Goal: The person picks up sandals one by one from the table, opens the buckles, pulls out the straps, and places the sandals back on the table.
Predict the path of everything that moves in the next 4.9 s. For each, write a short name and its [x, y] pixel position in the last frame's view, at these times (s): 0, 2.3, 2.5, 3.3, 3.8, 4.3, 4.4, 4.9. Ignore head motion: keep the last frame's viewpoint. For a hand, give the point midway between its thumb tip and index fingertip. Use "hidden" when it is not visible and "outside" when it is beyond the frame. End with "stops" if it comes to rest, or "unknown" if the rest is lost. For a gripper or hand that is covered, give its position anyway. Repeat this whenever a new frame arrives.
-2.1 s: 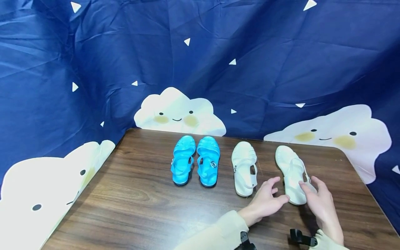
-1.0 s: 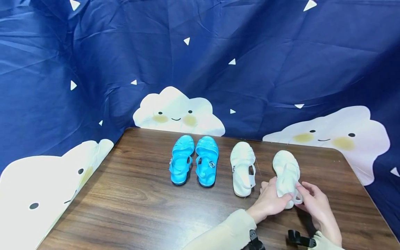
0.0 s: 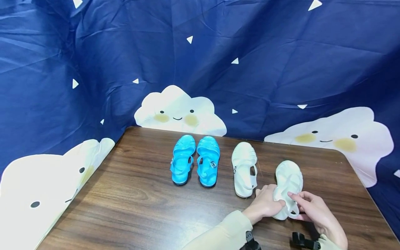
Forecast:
white sandal: [288, 189] [272, 182] [264, 183] [242, 189] [229, 203] [226, 212] [226, 214] [224, 217]
left hand: [287, 196] [264, 193] [259, 187] [236, 183] [224, 192] [215, 203] [215, 205] [215, 209]

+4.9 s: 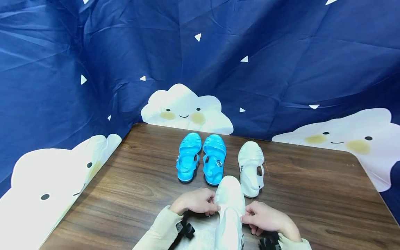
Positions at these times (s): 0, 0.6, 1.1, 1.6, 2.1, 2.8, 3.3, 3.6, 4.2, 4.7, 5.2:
left hand: [220, 209] [221, 211] [218, 213] [226, 223] [233, 226] [228, 213] [229, 219] [232, 227] stops
right hand: [248, 221] [249, 223] [249, 222] [248, 215] [240, 221] [243, 231] [243, 235] [243, 235] [244, 236] [245, 238] [246, 238]

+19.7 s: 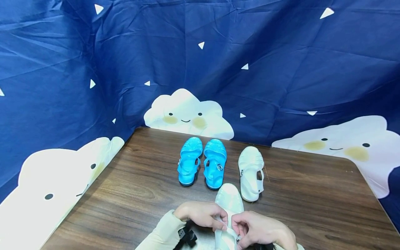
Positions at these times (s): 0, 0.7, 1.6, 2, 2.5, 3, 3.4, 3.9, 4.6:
left hand: [228, 228] [227, 227] [226, 227] [225, 226] [226, 223] [225, 218] [230, 221] [231, 217] [219, 213]
right hand: [245, 241] [244, 239] [245, 240] [247, 242] [245, 239] [244, 235] [240, 224] [240, 223] [245, 215]

